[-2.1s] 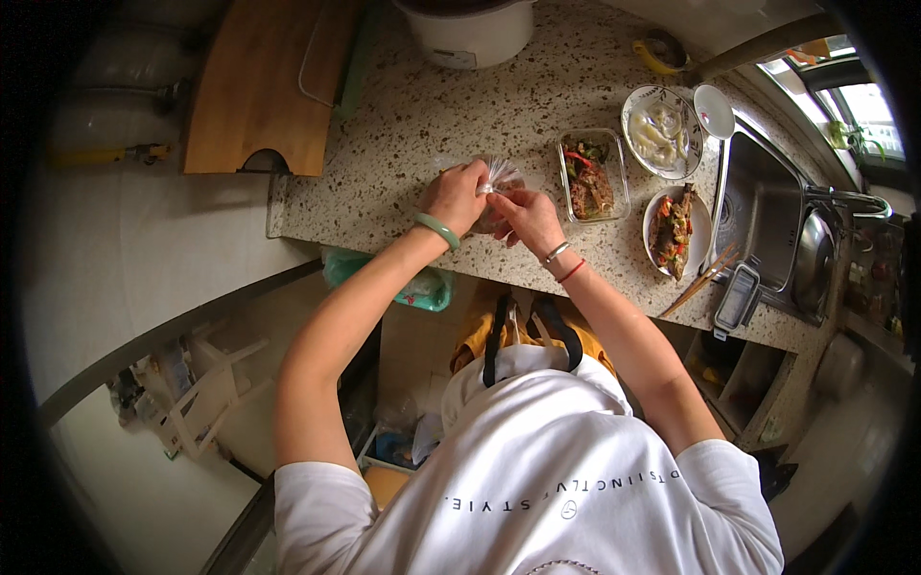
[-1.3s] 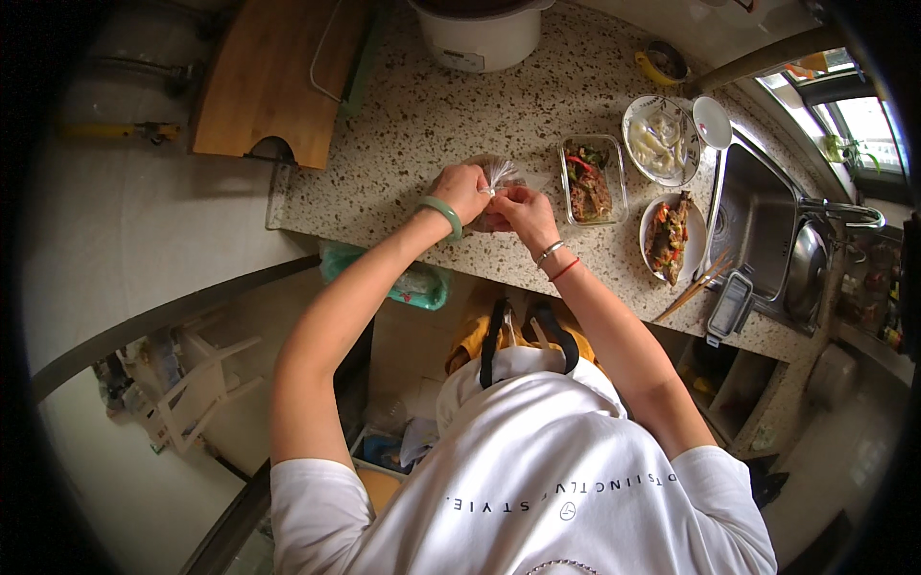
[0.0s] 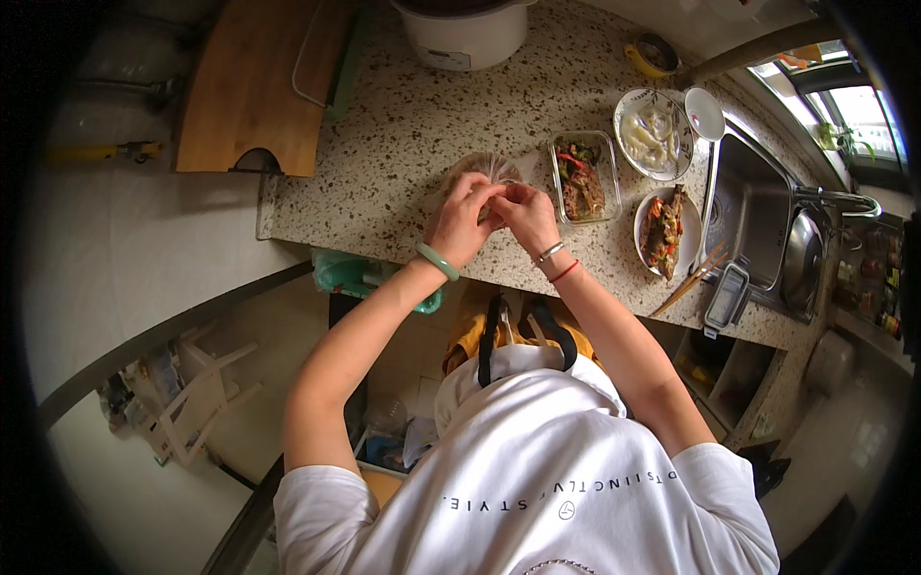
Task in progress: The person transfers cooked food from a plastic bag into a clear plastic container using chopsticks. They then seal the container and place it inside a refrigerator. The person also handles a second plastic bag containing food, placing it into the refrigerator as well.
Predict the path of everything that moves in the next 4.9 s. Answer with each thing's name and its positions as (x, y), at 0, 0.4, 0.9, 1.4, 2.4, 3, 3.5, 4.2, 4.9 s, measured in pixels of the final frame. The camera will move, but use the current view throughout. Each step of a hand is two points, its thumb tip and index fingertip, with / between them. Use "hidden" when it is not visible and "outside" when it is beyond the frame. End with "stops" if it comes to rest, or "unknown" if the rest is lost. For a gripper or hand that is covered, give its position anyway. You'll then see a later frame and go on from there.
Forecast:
gray-blue container lid: (727, 296) (727, 296) (727, 296) (727, 296) (725, 292) (739, 302) (775, 282) (586, 176) (578, 173)
left hand: (493, 211)/(501, 186) (484, 203)/(491, 186) (496, 204)/(504, 177) (553, 214)/(548, 200) (702, 298)/(699, 289) (709, 299)/(709, 293) (743, 268)/(726, 259) (568, 200)/(544, 192) (559, 189)/(547, 188)
right hand: (495, 198)/(495, 199) (493, 196)/(501, 204) (521, 197)/(515, 198) (634, 201)/(626, 196) (698, 298)/(712, 298) (723, 311)/(731, 310) (790, 311)/(788, 308) (618, 183)/(629, 172) (608, 176)/(608, 175)

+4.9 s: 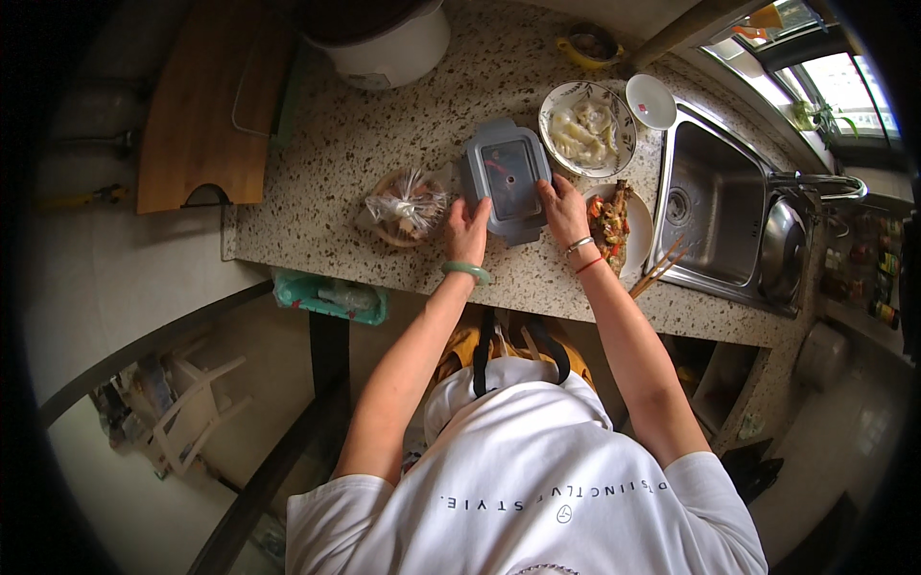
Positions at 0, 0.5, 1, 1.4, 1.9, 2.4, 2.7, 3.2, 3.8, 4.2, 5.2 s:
clear rectangular food container: (511, 185) (507, 189) (510, 209) (513, 222) (511, 231) (459, 265) (347, 354) (214, 449) (162, 435) (135, 379) (135, 302)
gray-blue container lid: (508, 178) (505, 182) (508, 204) (510, 221) (507, 229) (437, 287) (319, 396) (204, 466) (156, 442) (129, 385) (124, 309)
left hand: (485, 197)/(479, 197) (496, 180)/(488, 193) (499, 201)/(501, 198) (500, 213)/(505, 208) (483, 211)/(495, 211) (425, 253)/(449, 237) (317, 351)/(340, 322) (212, 447)/(218, 419) (164, 436)/(166, 418) (132, 389)/(137, 373) (132, 302)/(139, 296)
right hand: (540, 178)/(545, 177) (532, 171)/(539, 197) (545, 188)/(526, 202) (540, 206)/(525, 218) (539, 215)/(525, 223) (508, 230)/(483, 239) (377, 303)/(372, 309) (241, 473)/(202, 399) (173, 443)/(149, 402) (120, 343)/(130, 349) (142, 278)/(143, 279)

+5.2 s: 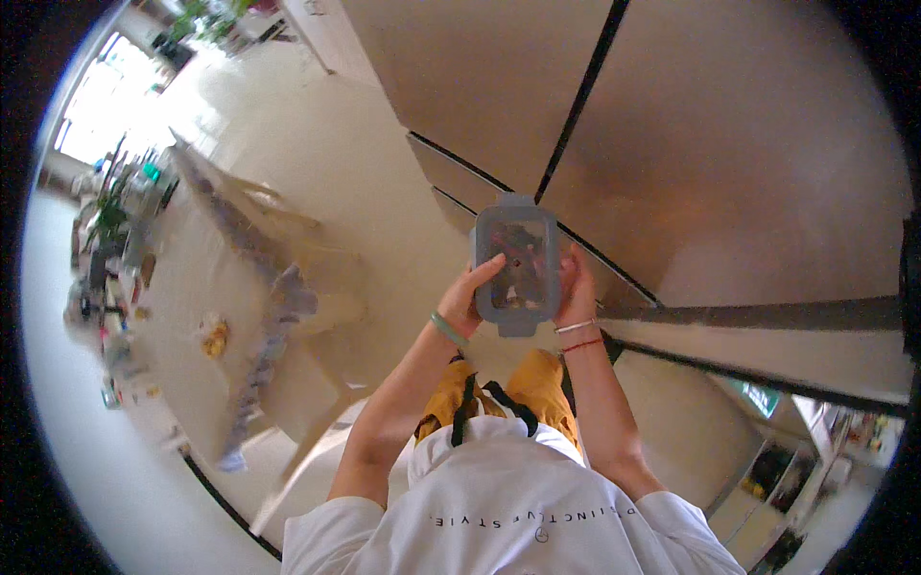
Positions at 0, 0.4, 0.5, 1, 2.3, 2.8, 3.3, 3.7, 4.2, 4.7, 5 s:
clear rectangular food container: (515, 267) (502, 269) (501, 263) (506, 245) (456, 277) (448, 314) (444, 333) (483, 323) (472, 339) (532, 349) (571, 350)
gray-blue container lid: (515, 264) (503, 266) (501, 261) (507, 243) (457, 276) (449, 313) (445, 330) (485, 320) (473, 338) (534, 346) (574, 347)
refrigerator door with egg tray and booklets: (482, 79) (482, 79) (482, 79) (482, 79) (497, 62) (490, 52) (436, 30) stops
refrigerator door with jars and blue packet: (712, 165) (712, 165) (712, 165) (712, 165) (712, 165) (712, 165) (712, 165) (779, 187) (793, 252) (826, 380) (827, 393)
left hand: (495, 256)/(509, 257) (496, 253)/(500, 235) (497, 248)/(503, 221) (504, 229)/(520, 210) (455, 265)/(488, 247) (445, 302)/(483, 276) (451, 323)/(483, 282) (478, 311)/(503, 266) (465, 323)/(495, 297) (526, 331)/(547, 310) (563, 333)/(578, 306)
right hand: (572, 245)/(548, 242) (564, 247)/(551, 235) (566, 248)/(554, 236) (570, 244)/(569, 226) (542, 228)/(544, 222) (517, 253)/(509, 239) (532, 265)/(530, 252) (591, 242)/(588, 237) (590, 331)/(590, 316) (639, 432)/(638, 415) (642, 440)/(634, 431)

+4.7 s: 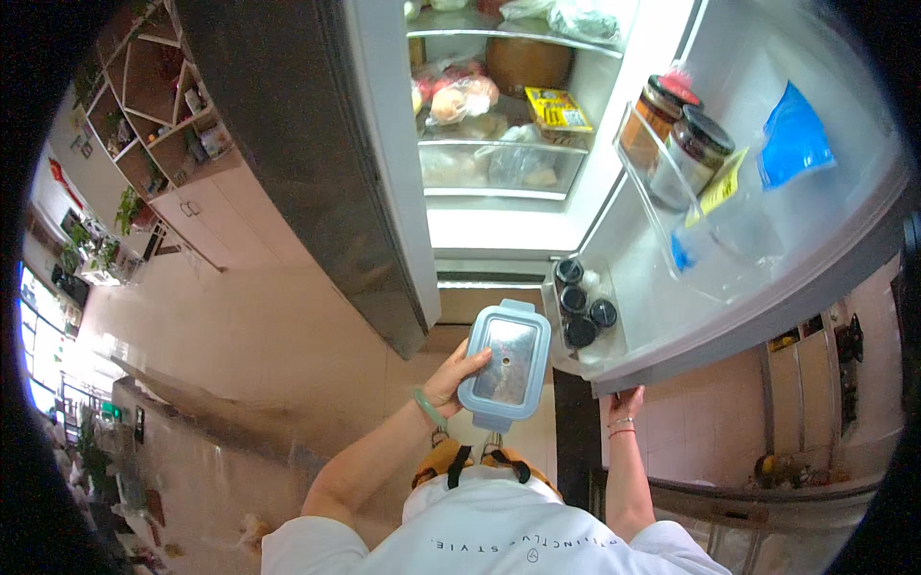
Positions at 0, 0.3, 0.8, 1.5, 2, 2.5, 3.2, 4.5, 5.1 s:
clear rectangular food container: (505, 365) (529, 344) (544, 254) (539, 97) (496, 92) (475, 32) (452, 9) (444, 16) (444, 16)
gray-blue container lid: (505, 362) (530, 341) (545, 246) (537, 81) (493, 76) (475, 12) outside (445, 2) (445, 2)
refrigerator door with jars and blue packet: (734, 216) (747, 223) (765, 142) stops
left hand: (490, 353)/(497, 336) (513, 333)/(513, 316) (528, 237)/(524, 229) (508, 77)/(520, 76) (457, 79)/(464, 75) (411, 20)/(451, 7) (400, 4)/(436, 16) (402, 32)/(408, 27) (478, 185)/(507, 160)
right hand: (642, 379)/(632, 371) (652, 384)/(640, 384) (583, 315)/(607, 265) (512, 157)/(589, 82) (480, 140)/(543, 80) (461, 52)/(523, 9) (431, 18)/outside (439, 16)/outside (603, 200)/(576, 173)

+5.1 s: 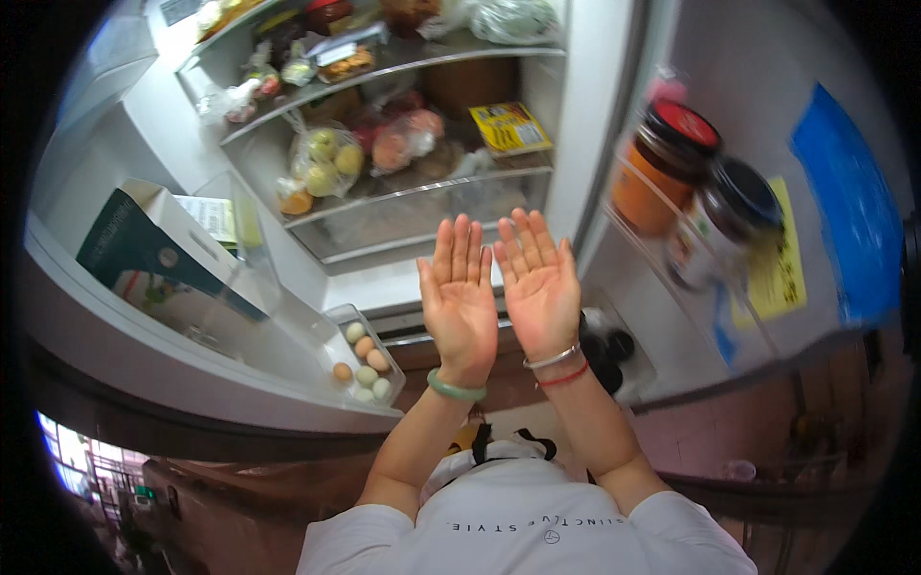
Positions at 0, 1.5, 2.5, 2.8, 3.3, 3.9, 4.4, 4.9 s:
bowl of food tied in a clear plastic bag: hidden (740, 194) (740, 194) (736, 195) (759, 213) (786, 357) (710, 484) (628, 496)
left hand: (420, 260)/(448, 220) (783, 265)/(786, 255) (714, 188)/(706, 192) (715, 189)/(711, 193) (738, 221)/(732, 218) (771, 404)/(757, 391) (688, 524)/(665, 520) (599, 534)/(558, 525)
right hand: (569, 238)/(531, 213) (810, 293)/(809, 277) (751, 215)/(741, 212) (743, 207)/(735, 203) (755, 217)/(744, 214) (759, 324)/(744, 337) (692, 440)/(664, 455) (629, 462)/(597, 460)

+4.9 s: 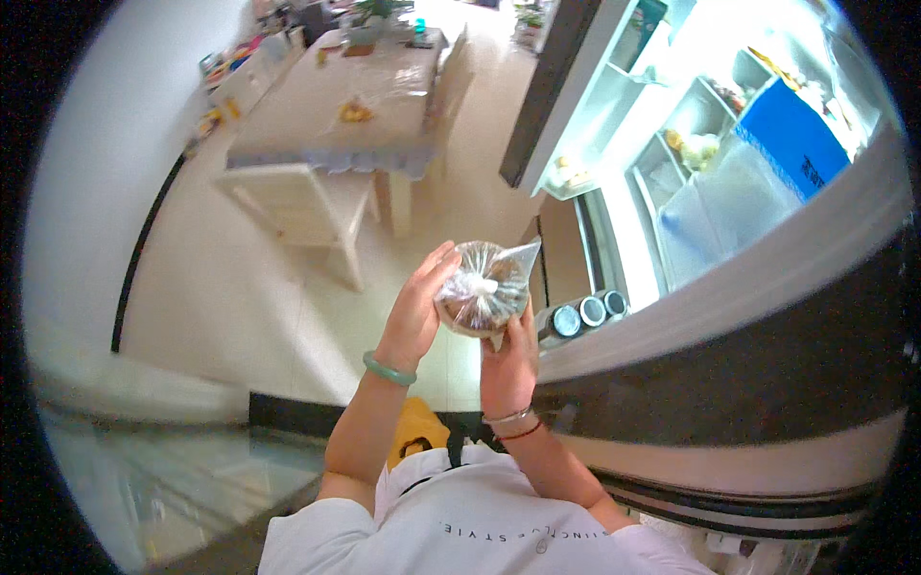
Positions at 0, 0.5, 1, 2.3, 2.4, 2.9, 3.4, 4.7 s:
bowl of food tied in a clear plastic bag: (482, 289) (573, 179) (735, 155) (828, 177) (830, 164) (808, 127) (802, 118) hidden
left hand: (447, 256)/(456, 243) (555, 155)/(565, 163) (727, 142)/(741, 148) (827, 176)/(828, 174) (823, 165)/(827, 156) (795, 121)/(796, 112) (774, 113)/(781, 114) (516, 211)/(518, 220)
right hand: (501, 322)/(514, 292) (604, 228)/(620, 217) (746, 188)/(768, 215) (825, 192)/(847, 212) (828, 182)/(851, 200) (806, 137)/(827, 153) (822, 187)/(824, 193) (497, 439)/(500, 427)

